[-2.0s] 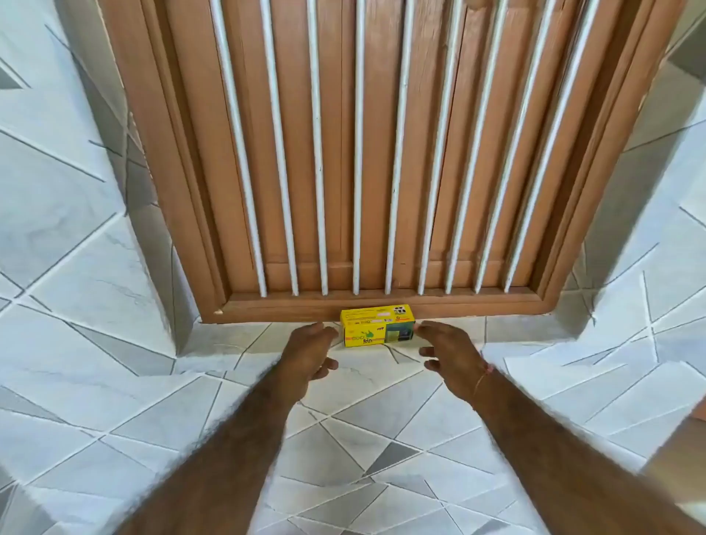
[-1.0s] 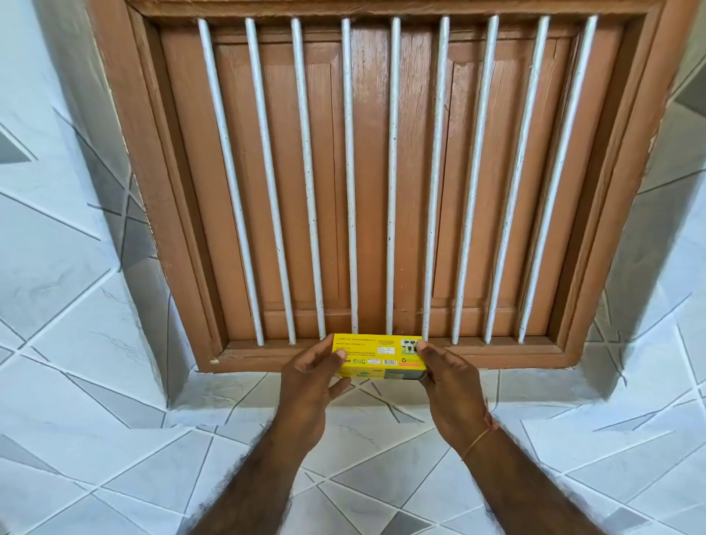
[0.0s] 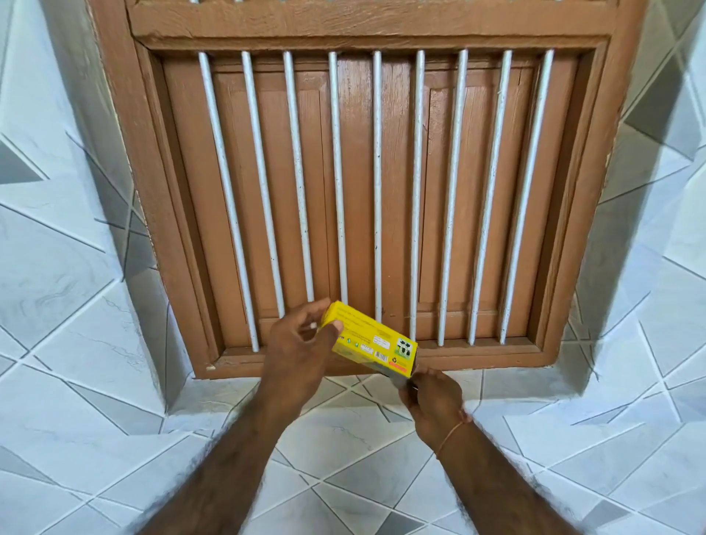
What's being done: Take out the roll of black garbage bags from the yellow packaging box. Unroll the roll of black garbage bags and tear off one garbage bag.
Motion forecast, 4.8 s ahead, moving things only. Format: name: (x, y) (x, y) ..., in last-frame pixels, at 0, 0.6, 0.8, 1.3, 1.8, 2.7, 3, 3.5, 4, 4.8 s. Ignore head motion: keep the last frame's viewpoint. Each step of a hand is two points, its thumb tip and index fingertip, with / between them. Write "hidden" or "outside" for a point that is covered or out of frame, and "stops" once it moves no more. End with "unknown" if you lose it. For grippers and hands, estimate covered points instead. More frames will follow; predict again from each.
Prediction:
yellow packaging box: (368, 341) (315, 325) (323, 376) (340, 377) stops
roll of black garbage bags: hidden (431, 378) (448, 376) (424, 389) (370, 388) (455, 482) (444, 498) (432, 534) outside outside
single black garbage bag: hidden hidden hidden hidden hidden hidden hidden (310, 483) outside outside
left hand: (341, 319)/(333, 299) (281, 310)/(279, 303) (296, 370)/(292, 368) (309, 360)/(309, 367) (368, 402)/(375, 385) (432, 458)/(438, 473) (420, 480)/(430, 497) (236, 449)/(244, 444) (346, 477)/(334, 442) (243, 513)/(248, 511)
right hand: (410, 374)/(405, 368) (445, 374)/(440, 378) (466, 369)/(461, 372) (446, 374)/(444, 379) (380, 363)/(382, 362) (466, 438)/(432, 445) (454, 453)/(415, 456) (423, 479)/(383, 476) outside/(357, 503) (448, 524)/(416, 500)

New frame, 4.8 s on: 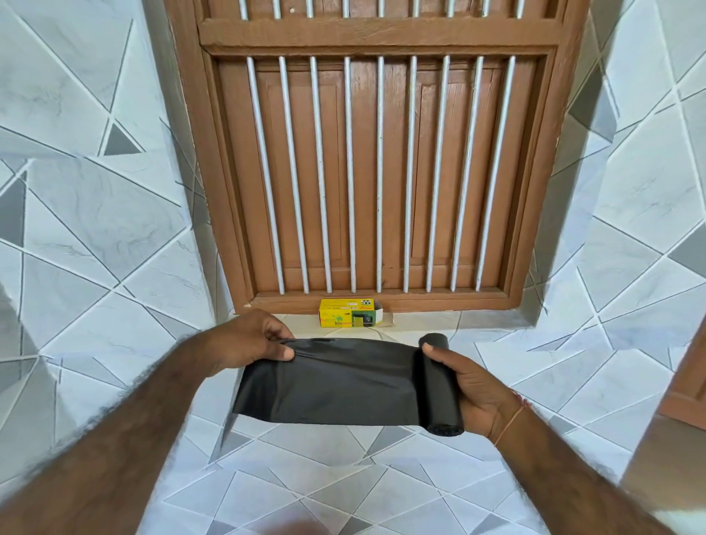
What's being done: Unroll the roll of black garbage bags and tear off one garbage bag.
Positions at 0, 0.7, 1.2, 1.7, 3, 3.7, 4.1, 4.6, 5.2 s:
roll of black garbage bags: (440, 384) (434, 389) (454, 386) (431, 382) (439, 389) (427, 379) (407, 362) (377, 362) (400, 335)
single black garbage bag: (325, 383) (390, 438) (351, 399) (363, 439) (376, 419) (362, 433) (353, 424) (312, 417) (348, 373)
left hand: (294, 355)/(296, 356) (387, 366)/(374, 384) (337, 348)/(318, 360) (375, 367)/(377, 364) (392, 356)/(390, 367) (393, 345)/(384, 361) (372, 331)/(364, 352) (332, 362)/(331, 365) (372, 329)/(367, 333)
right hand: (416, 352)/(400, 357) (409, 358)/(390, 361) (426, 360)/(414, 359) (402, 360)/(384, 352) (423, 354)/(407, 345) (403, 337)/(399, 331) (391, 318)/(383, 320) (350, 324)/(353, 320) (392, 301)/(388, 299)

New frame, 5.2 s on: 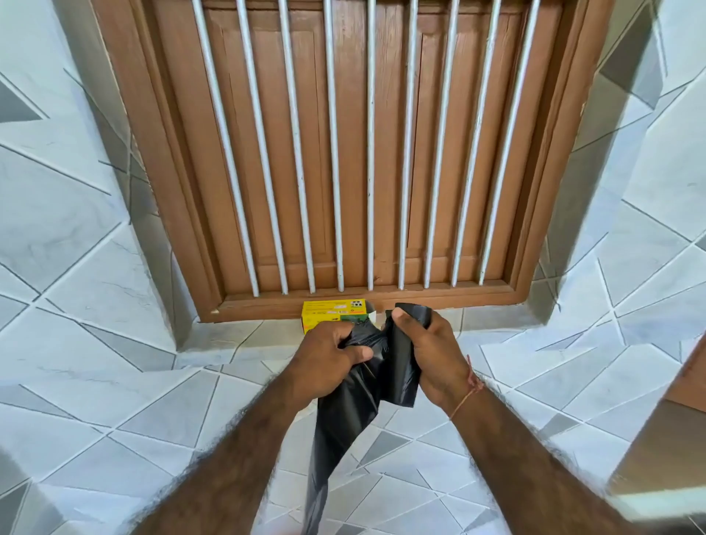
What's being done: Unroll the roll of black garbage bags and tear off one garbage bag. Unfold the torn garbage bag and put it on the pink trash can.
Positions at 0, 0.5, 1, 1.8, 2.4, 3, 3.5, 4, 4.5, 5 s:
yellow packaging box: (334, 312) (334, 312) (334, 312) (334, 308) (336, 302) (350, 287) (366, 288) (376, 296) (378, 299) (388, 299)
roll of black garbage bags: (405, 354) (418, 308) (443, 290) (436, 298) (410, 263) (393, 276) hidden hidden hidden hidden
single black garbage bag: (343, 408) (377, 350) (344, 339) (339, 370) (341, 360) (352, 360) (361, 355) (359, 358) (364, 369) (366, 374)
left hand: (370, 349)/(364, 355) (390, 303)/(387, 307) (340, 299)/(337, 302) (354, 322)/(370, 303) (353, 320)/(362, 274) (375, 305)/(368, 252) (385, 309)/(380, 275) (369, 319)/(361, 277) (368, 328)/(362, 292) (369, 327)/(372, 296)
right hand: (393, 312)/(388, 309) (410, 270)/(404, 275) (445, 257)/(444, 262) (417, 278)/(422, 271) (416, 255)/(431, 253) (389, 277)/(402, 263) (391, 279)/(397, 264) (395, 282)/(394, 267) (398, 281)/(391, 272) (408, 279)/(408, 277)

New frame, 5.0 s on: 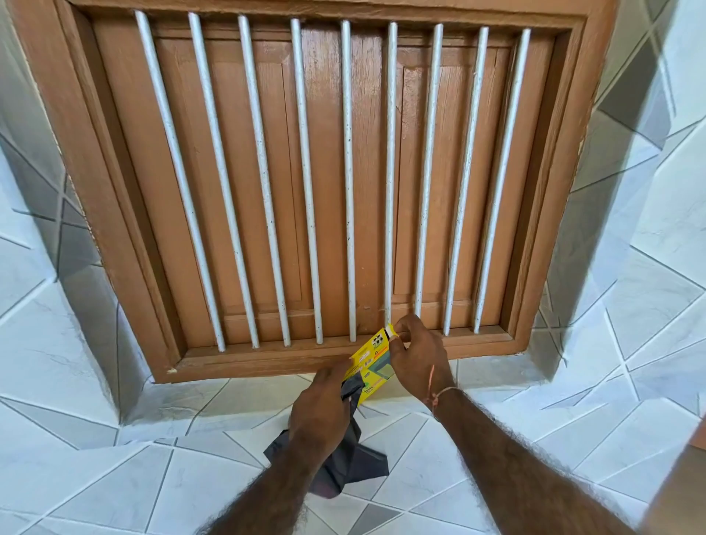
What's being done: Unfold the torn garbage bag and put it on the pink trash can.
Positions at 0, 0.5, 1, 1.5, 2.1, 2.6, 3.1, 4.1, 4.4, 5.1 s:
yellow packaging box: (371, 362) (378, 364) (374, 364) (369, 378) stops
single black garbage bag: (344, 456) (346, 455) (345, 452) (335, 455) (328, 394) (291, 465) outside hidden hidden hidden
left hand: (349, 394)/(353, 356) (351, 395)/(355, 358) (353, 392)/(355, 357) (327, 390)/(331, 382) (323, 320)/(326, 329) (204, 217)/(210, 232) outside unknown
right hand: (393, 337)/(393, 334) (406, 339)/(406, 338) (398, 344)/(394, 341) (399, 369)/(400, 367) (295, 456)/(313, 412) outside outside unknown

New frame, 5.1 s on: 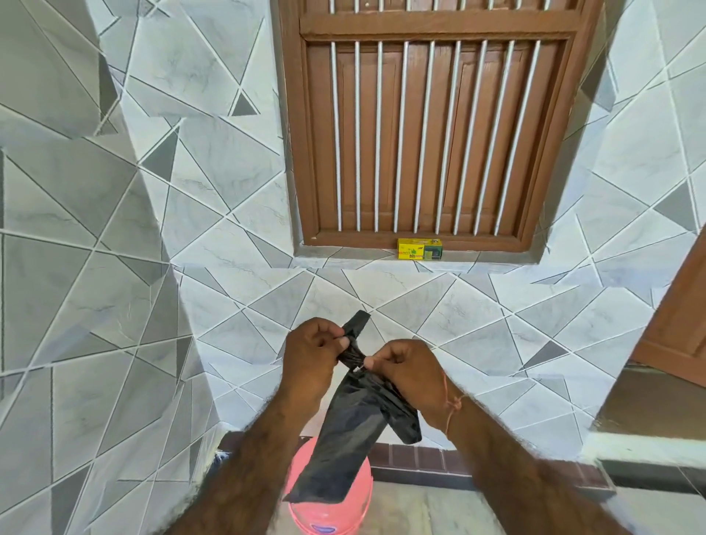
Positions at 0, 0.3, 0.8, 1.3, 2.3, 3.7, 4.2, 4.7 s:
single black garbage bag: (353, 419) (346, 391) (374, 403) (368, 405) (377, 380) (371, 389) (394, 278) (378, 486)
left hand: (342, 346)/(343, 338) (328, 342)/(352, 335) (338, 355)/(362, 353) (365, 334)/(369, 321) (329, 344)/(336, 329) (295, 369)/(294, 361) (259, 248)/(262, 234) (287, 431)/(295, 411)
right hand: (364, 362)/(371, 371) (365, 353)/(371, 359) (377, 356)/(380, 363) (366, 360)/(375, 370) (438, 379)/(420, 367) (446, 344)/(446, 334) (538, 238)/(533, 228) (470, 431)/(483, 431)

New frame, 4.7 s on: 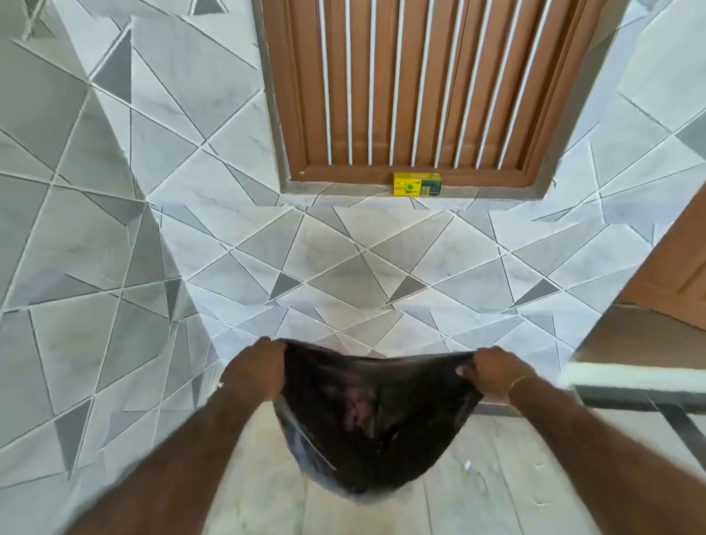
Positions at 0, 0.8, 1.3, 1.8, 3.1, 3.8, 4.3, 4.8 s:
single black garbage bag: (370, 417) (356, 401) (273, 326) (261, 330) (294, 361) (314, 354) (310, 378) (326, 381)
left hand: (278, 369)/(286, 350) (248, 408)/(239, 396) (192, 342)/(182, 317) (193, 351)/(183, 322) (246, 345)/(258, 328) (297, 359)/(300, 342) (285, 390)/(298, 375) (297, 378)/(297, 370)
right hand: (462, 366)/(474, 366) (439, 369)/(433, 350) (363, 330)/(358, 309) (339, 333)/(340, 320) (350, 343)/(350, 332) (335, 356)/(333, 355) (311, 395)/(310, 395) (361, 384)/(365, 378)

